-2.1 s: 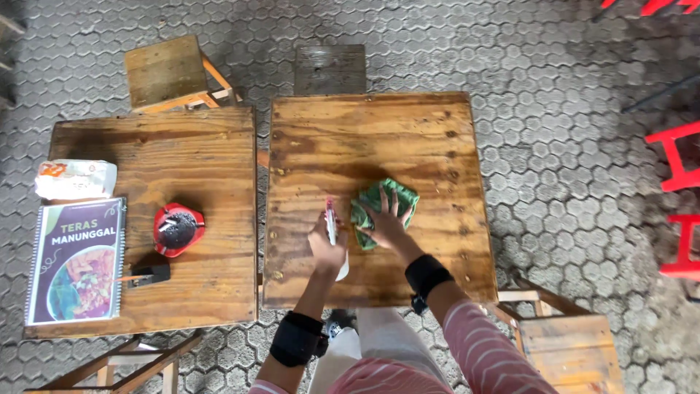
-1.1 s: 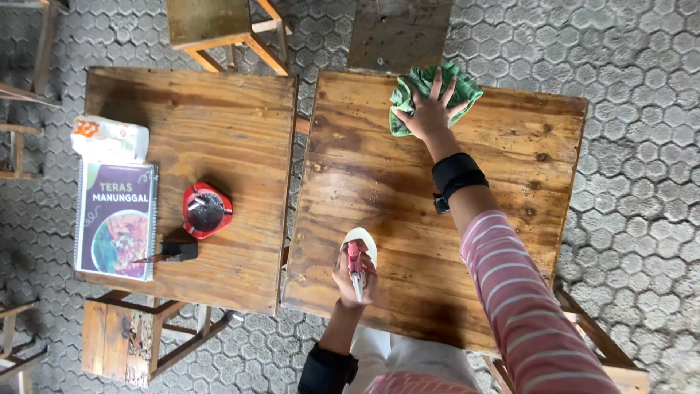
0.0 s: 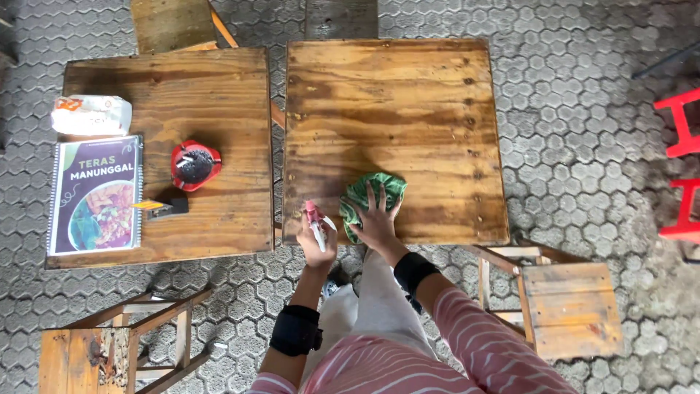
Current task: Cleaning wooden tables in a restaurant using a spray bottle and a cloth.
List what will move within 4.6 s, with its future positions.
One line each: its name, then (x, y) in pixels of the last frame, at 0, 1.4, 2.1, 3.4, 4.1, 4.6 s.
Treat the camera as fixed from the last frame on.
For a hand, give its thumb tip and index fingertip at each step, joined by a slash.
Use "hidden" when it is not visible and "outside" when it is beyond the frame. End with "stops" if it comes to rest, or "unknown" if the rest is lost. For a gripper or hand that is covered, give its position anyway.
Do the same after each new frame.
green cloth: (372, 202) (379, 173) (357, 102) (365, 212) (361, 241) (357, 229)
white spray bottle with pink nozzle: (318, 225) (332, 209) (319, 175) (317, 222) (307, 249) (306, 238)
left hand: (329, 224)/(320, 209) (350, 213)/(335, 196) (323, 173)/(316, 161) (328, 220)/(320, 206) (316, 250)/(309, 236) (315, 243)/(309, 228)
right hand: (347, 225)/(343, 199) (349, 174)/(371, 144) (332, 113)/(343, 79) (341, 227)/(343, 194) (342, 255)/(341, 224) (338, 236)/(336, 209)

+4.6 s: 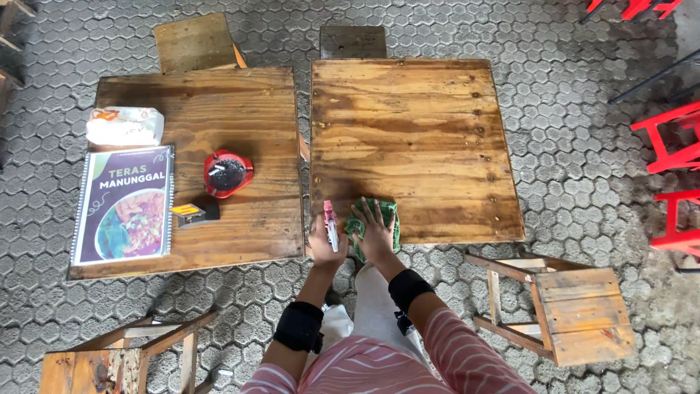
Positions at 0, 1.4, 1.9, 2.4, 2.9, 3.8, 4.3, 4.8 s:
green cloth: (373, 224) (348, 117) (349, 130) (351, 175) (351, 222) (350, 242) (347, 237) (346, 200)
white spray bottle with pink nozzle: (330, 227) (317, 139) (316, 155) (314, 193) (313, 238) (304, 284) (306, 256) (315, 208)
left hand: (339, 232)/(334, 217) (322, 139)/(317, 128) (322, 154)/(316, 144) (321, 193)/(314, 181) (325, 236)/(316, 224) (315, 254)/(314, 258) (314, 226)/(312, 217) (320, 184)/(312, 179)
right hand: (354, 232)/(352, 205) (331, 117)/(331, 100) (329, 136)/(334, 113) (331, 190)/(332, 159) (328, 234)/(332, 202) (330, 260)/(331, 226) (323, 251)/(323, 216) (320, 210)/(322, 179)

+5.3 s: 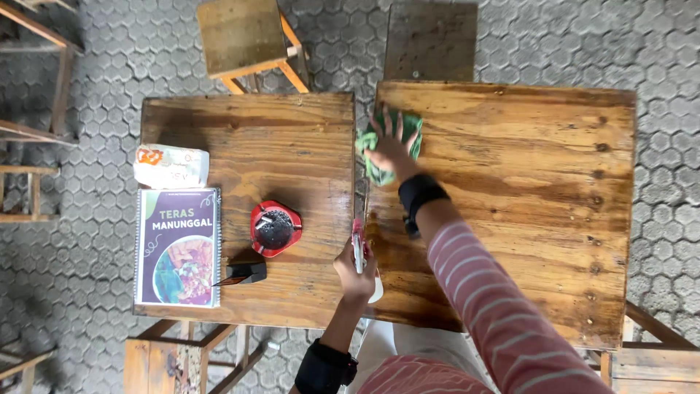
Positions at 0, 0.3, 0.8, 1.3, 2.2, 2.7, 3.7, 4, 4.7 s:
green cloth: (389, 143) (391, 109) (386, 125) (382, 238) (384, 354) (381, 372) outside stops
white spray bottle with pink nozzle: (364, 260) (360, 263) (364, 267) (364, 300) (335, 345) (294, 310) (301, 350) stops
square wooden table with bolt rows: (500, 210) (500, 210) (500, 210) (500, 210) (500, 210) (500, 210) (485, 195) (476, 197) (477, 204)
left hand: (370, 253)/(370, 248) (365, 262)/(366, 251) (371, 270)/(369, 253) (371, 299)/(367, 284) (347, 327)/(339, 312) (309, 287)/(293, 277) (375, 284)/(377, 281) (362, 301)/(371, 299) (365, 313)/(375, 312)
right hand: (360, 151)/(371, 116) (364, 121)/(374, 86) (360, 139)/(371, 100) (357, 222)/(363, 184) (382, 299)/(376, 259) (372, 302)/(364, 274) (549, 298)/(532, 297) (529, 292)/(525, 291) (538, 304)/(533, 302)

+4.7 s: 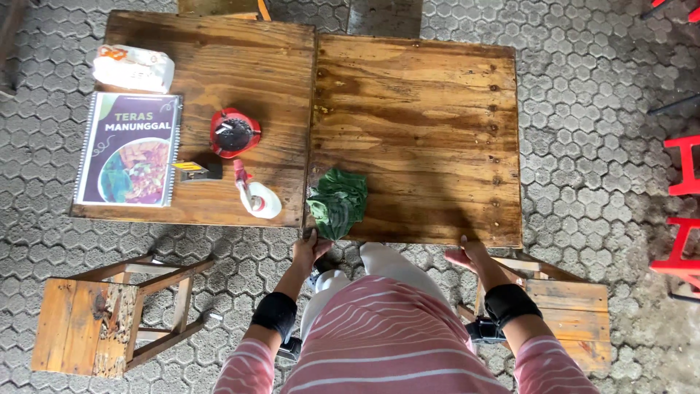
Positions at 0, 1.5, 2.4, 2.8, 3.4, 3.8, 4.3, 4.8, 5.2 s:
green cloth: (338, 201) (326, 112) (315, 60) (314, 155) (302, 230) (322, 236) (381, 185) (365, 143) (336, 68)
white spray bottle with pink nozzle: (257, 196) (281, 142) (288, 135) (274, 169) (272, 178) (267, 194) (297, 204) (318, 180) (326, 146)
left hand: (314, 230)/(323, 232) (295, 143)/(285, 129) (298, 136)/(291, 122) (288, 169)/(278, 161) (288, 180)/(277, 167) (280, 194)/(263, 171) (307, 203)/(297, 195) (327, 179)/(319, 167) (336, 147)/(330, 134)
right hand: (461, 235)/(458, 236) (315, 161)/(327, 117) (321, 114)/(326, 81) (323, 194)/(322, 164) (316, 241)/(305, 217) (323, 231)/(310, 209) (361, 214)/(349, 188) (346, 193)/(339, 158) (326, 128)/(328, 95)

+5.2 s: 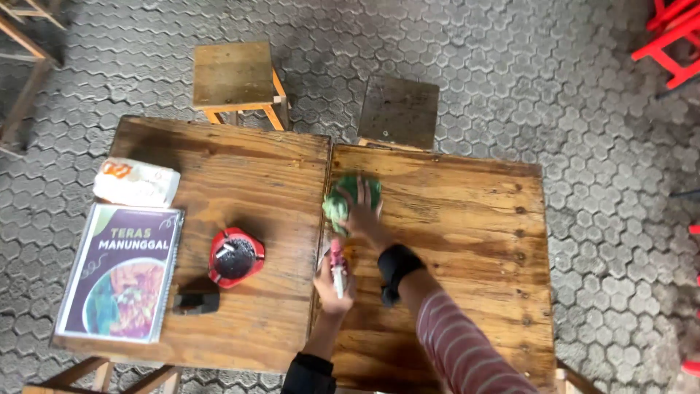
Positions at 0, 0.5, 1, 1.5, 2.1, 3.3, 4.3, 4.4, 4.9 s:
green cloth: (352, 202) (366, 177) (373, 274) (378, 338) (370, 297) (346, 160) (322, 326) (320, 324) (323, 273)
white spray bottle with pink nozzle: (337, 269) (336, 232) (336, 208) (361, 295) (441, 337) (409, 247) (411, 260) (413, 265) (415, 267)
left hand: (348, 272)/(342, 257) (345, 237)/(339, 220) (349, 216)/(341, 205) (386, 300)/(380, 276) (395, 326)/(413, 298) (373, 166)/(358, 138) (351, 336)/(329, 310) (349, 332)/(327, 308) (348, 266)/(324, 246)
right hand: (336, 223)/(339, 188) (349, 195)/(359, 163) (357, 302)/(361, 263) (360, 364)/(400, 291) (429, 344)/(449, 311) (408, 252)/(413, 234) (402, 252)/(416, 222) (406, 259)/(419, 229) (407, 258)/(412, 248)

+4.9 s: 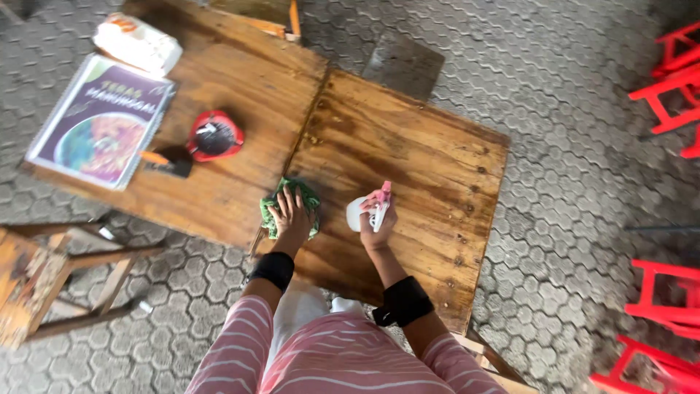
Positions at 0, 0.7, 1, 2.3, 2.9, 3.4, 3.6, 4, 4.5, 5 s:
green cloth: (290, 209) (331, 128) (337, 119) (300, 248) (305, 223) (330, 158) (341, 135) (347, 117) (332, 174) (315, 238)
white spray bottle with pink nozzle: (369, 211) (365, 192) (369, 188) (386, 239) (382, 234) (377, 201) (379, 190) (380, 187) (383, 205) (395, 244)
left hand: (314, 211)/(297, 185) (355, 134)/(344, 107) (360, 124)/(349, 97) (325, 279)/(310, 231) (334, 245)/(315, 199) (358, 172)/(336, 135) (368, 150)/(347, 115) (372, 137)/(359, 96) (346, 202)/(351, 156) (328, 269)/(332, 221)
right hand: (364, 202)/(371, 194) (362, 193)/(373, 180) (364, 188)/(381, 174) (379, 236)/(393, 221) (377, 231)/(389, 217) (375, 200)/(384, 188) (372, 190)/(387, 178) (376, 189)/(386, 175) (381, 201)/(389, 190) (389, 238)/(402, 226)

